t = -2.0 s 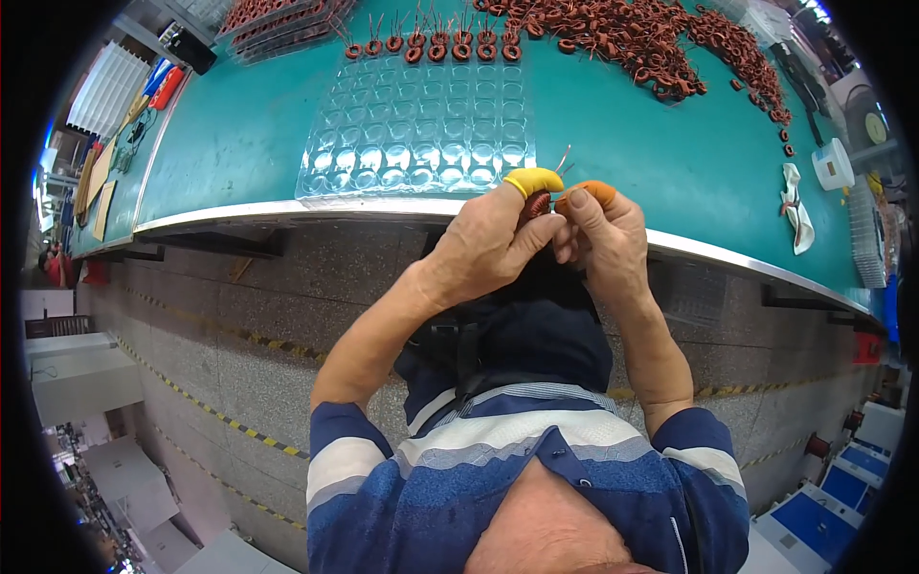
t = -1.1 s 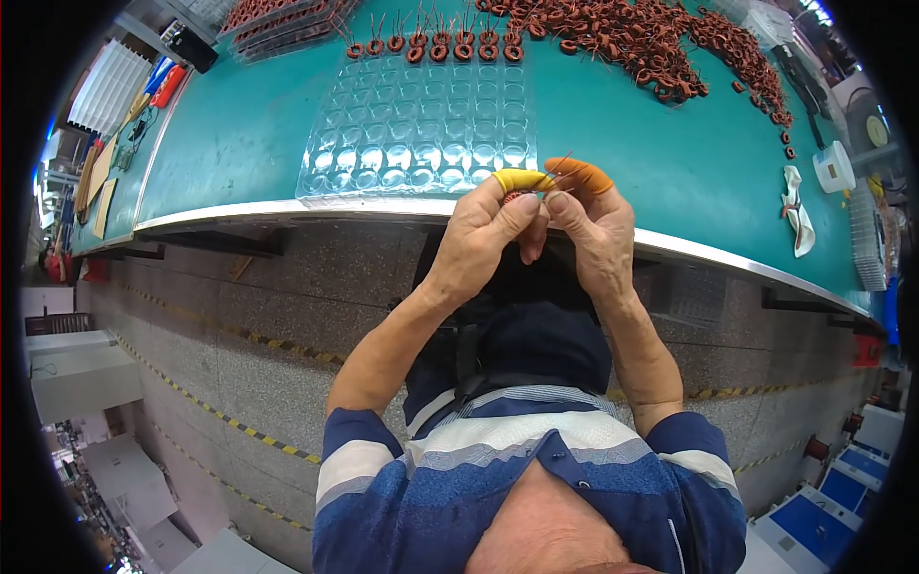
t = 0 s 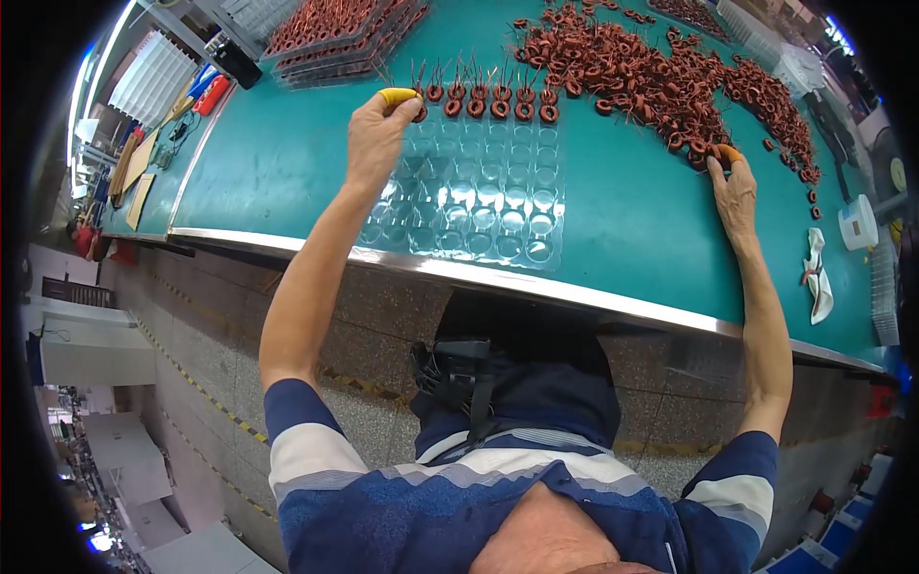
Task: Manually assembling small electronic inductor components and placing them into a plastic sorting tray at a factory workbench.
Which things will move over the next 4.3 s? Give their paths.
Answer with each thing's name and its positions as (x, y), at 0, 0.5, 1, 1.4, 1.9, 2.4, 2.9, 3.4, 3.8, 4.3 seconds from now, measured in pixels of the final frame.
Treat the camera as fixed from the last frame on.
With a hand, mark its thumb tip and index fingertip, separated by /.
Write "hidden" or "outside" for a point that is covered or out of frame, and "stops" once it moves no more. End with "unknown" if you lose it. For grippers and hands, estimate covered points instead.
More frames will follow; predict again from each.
copper-wound ring inductor: (715, 154) (743, 161) (650, 158) (561, 181) (575, 244) (511, 259) (544, 254) (584, 267) (557, 257) (535, 246)
left hand: (420, 100)/(420, 95) (436, 94)/(429, 94) (574, 178)/(577, 154) (548, 182)/(553, 164) (565, 255)/(577, 249) (523, 266)/(532, 231) (541, 249)/(542, 217) (593, 273)/(599, 259) (580, 255)/(580, 253) (552, 257)/(560, 233)
right hand: (714, 156)/(723, 147) (741, 157)/(743, 156) (642, 165)/(652, 147) (575, 211)/(582, 179) (605, 216)/(597, 201) (563, 229)/(562, 217) (572, 288)/(587, 285) (666, 249)/(638, 252) (638, 255)/(618, 249) (626, 240)/(603, 226)

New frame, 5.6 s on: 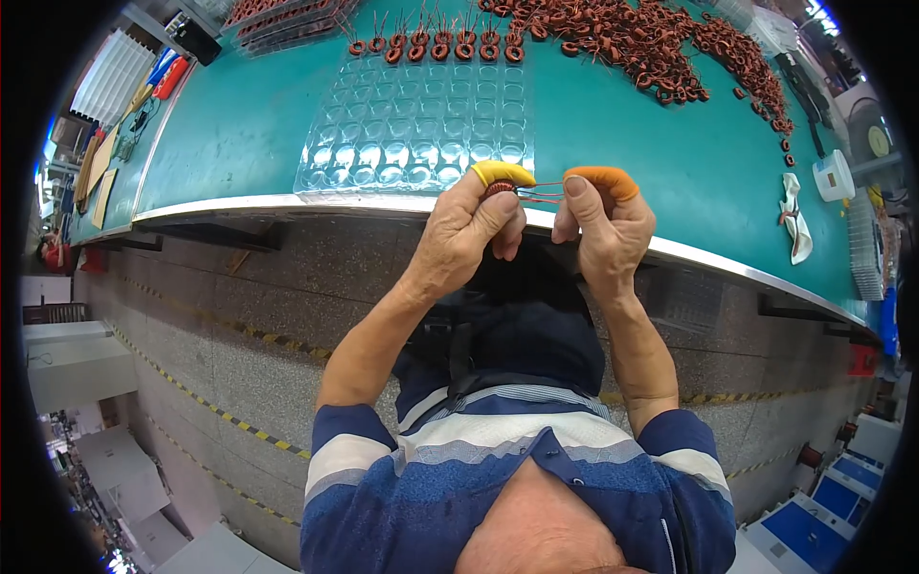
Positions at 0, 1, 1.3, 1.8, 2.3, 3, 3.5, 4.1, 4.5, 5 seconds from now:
copper-wound ring inductor: (501, 194) (520, 197) (519, 199) (517, 199) (515, 199) (527, 213) (529, 217) (529, 214) (520, 209) (518, 202)
left hand: (511, 191)/(531, 182) (533, 213)/(523, 185) (525, 211)/(539, 181) (523, 186)/(541, 190) (519, 186)/(529, 186) (524, 191)/(538, 198) (527, 196)/(540, 202) (530, 196)/(541, 203) (527, 199)/(537, 206) (531, 206)/(539, 192)
right hand: (578, 175)/(566, 178) (549, 200)/(552, 205) (562, 189)/(555, 198) (580, 173)/(564, 155) (567, 183)/(581, 151) (564, 198)/(597, 161) (566, 201)/(604, 158) (568, 196)/(605, 161) (582, 190)/(608, 153) (578, 203)/(595, 175)

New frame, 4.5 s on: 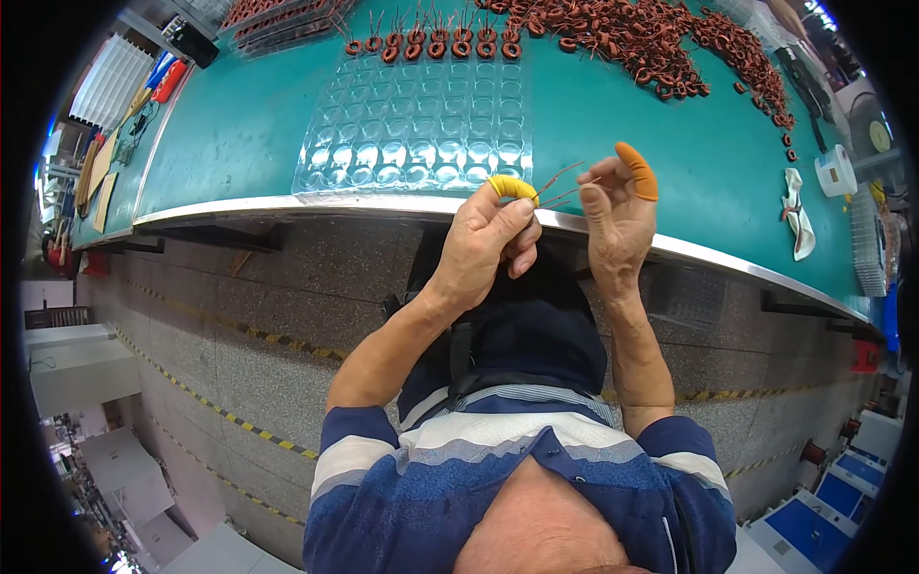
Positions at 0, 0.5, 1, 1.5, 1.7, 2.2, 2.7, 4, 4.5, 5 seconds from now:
copper-wound ring inductor: (514, 208) (512, 201) (521, 203) (343, 57) (372, 54) hidden hidden (361, 58) stops
copper-wound ring inductor: hidden hidden hidden hidden hidden hidden (672, 86) (553, 103) (538, 144) (532, 154)
left hand: (523, 198)/(532, 205) (526, 205)/(534, 190) (535, 208)/(537, 198) (347, 52)/(346, 50) (369, 46)/(366, 44) (344, 54)/(339, 44) (396, 56)/(396, 45) (554, 105)/(560, 83) (557, 137)/(559, 138) (556, 168)/(549, 145)
right hand: (578, 187)/(604, 149) (574, 200)/(591, 172) (554, 191)/(562, 169) (579, 178)/(582, 163) (576, 184)/(579, 170) (663, 96)/(670, 71) (672, 90)/(681, 78) (562, 123)/(573, 105) (575, 115)/(576, 110) (573, 134)/(582, 128)

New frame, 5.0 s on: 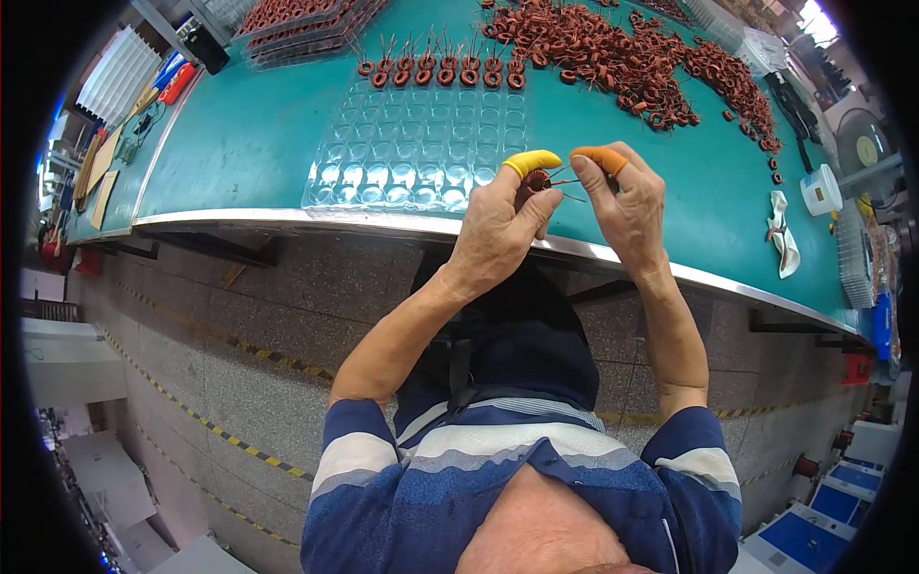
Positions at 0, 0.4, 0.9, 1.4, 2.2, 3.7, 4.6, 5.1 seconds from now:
copper-wound ring inductor: (536, 181) (523, 165) (515, 172) (509, 166) (508, 176) (527, 208) (523, 198) (523, 199)
left hand: (558, 194)/(552, 172) (547, 176)/(542, 161) (536, 172)/(537, 166) (526, 177)/(527, 150) (525, 181)/(526, 174) (536, 228)/(533, 199) (532, 195)/(546, 181) (528, 191)/(545, 193)
right hand: (574, 162)/(582, 157) (583, 179)/(587, 185) (589, 158)/(570, 172) (588, 167)/(561, 158) (564, 163)/(560, 159) (556, 186)/(547, 200) (566, 186)/(559, 172) (574, 179)/(563, 179)

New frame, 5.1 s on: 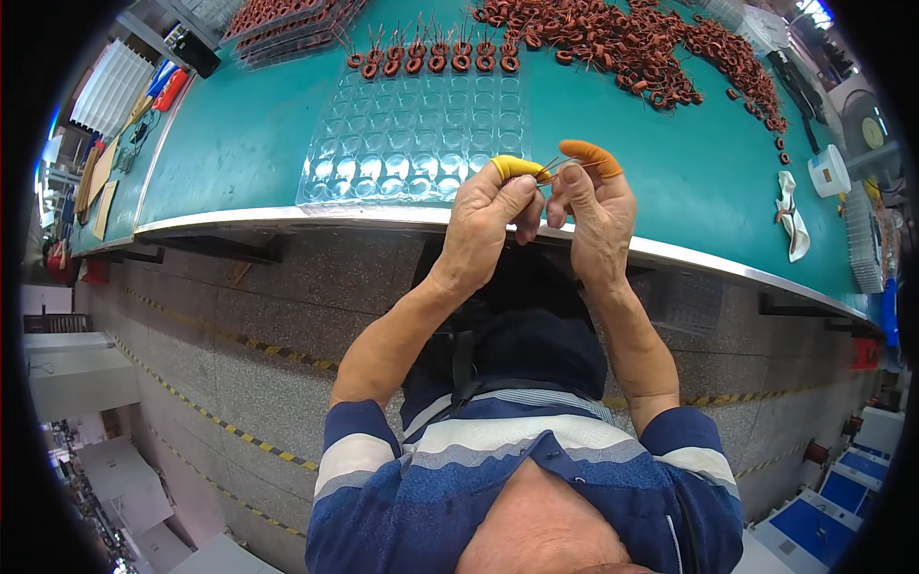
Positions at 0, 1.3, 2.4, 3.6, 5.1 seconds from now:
copper-wound ring inductor: (521, 185) (474, 98) (511, 78) stops
copper-wound ring inductor: hidden hidden (677, 97) (523, 151) (514, 164)
left hand: (527, 176)/(544, 178) (476, 87)/(471, 85) (504, 96)/(502, 85) (541, 157)/(545, 151) (529, 172)/(527, 151)
right hand: (573, 162)/(562, 163) (660, 85)/(673, 77) (692, 86)/(680, 69) (556, 120)/(548, 117) (584, 141)/(560, 160)

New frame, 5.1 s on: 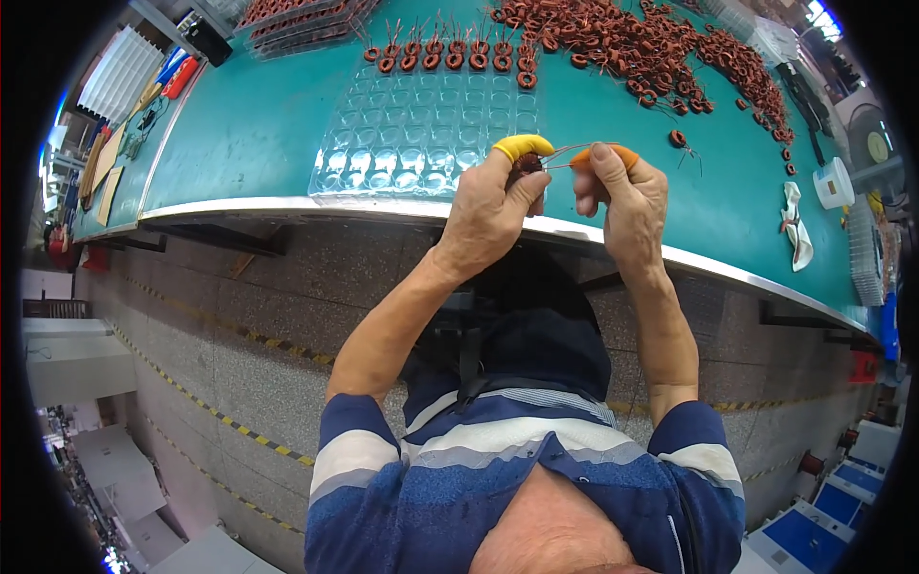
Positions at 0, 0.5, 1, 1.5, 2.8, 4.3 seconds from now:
copper-wound ring inductor: (528, 164) (527, 177) (519, 166) (537, 167) (533, 186) (523, 195)
left hand: (544, 173)/(541, 152) (538, 176)/(549, 177) (529, 166)/(543, 160) (550, 170)/(547, 154) (545, 198)/(541, 171) (533, 188)/(543, 187)
right hand: (598, 144)/(574, 162) (580, 146)/(558, 162) (583, 146)/(559, 156) (585, 158)/(562, 179) (572, 170)/(560, 188) (587, 170)/(561, 176)

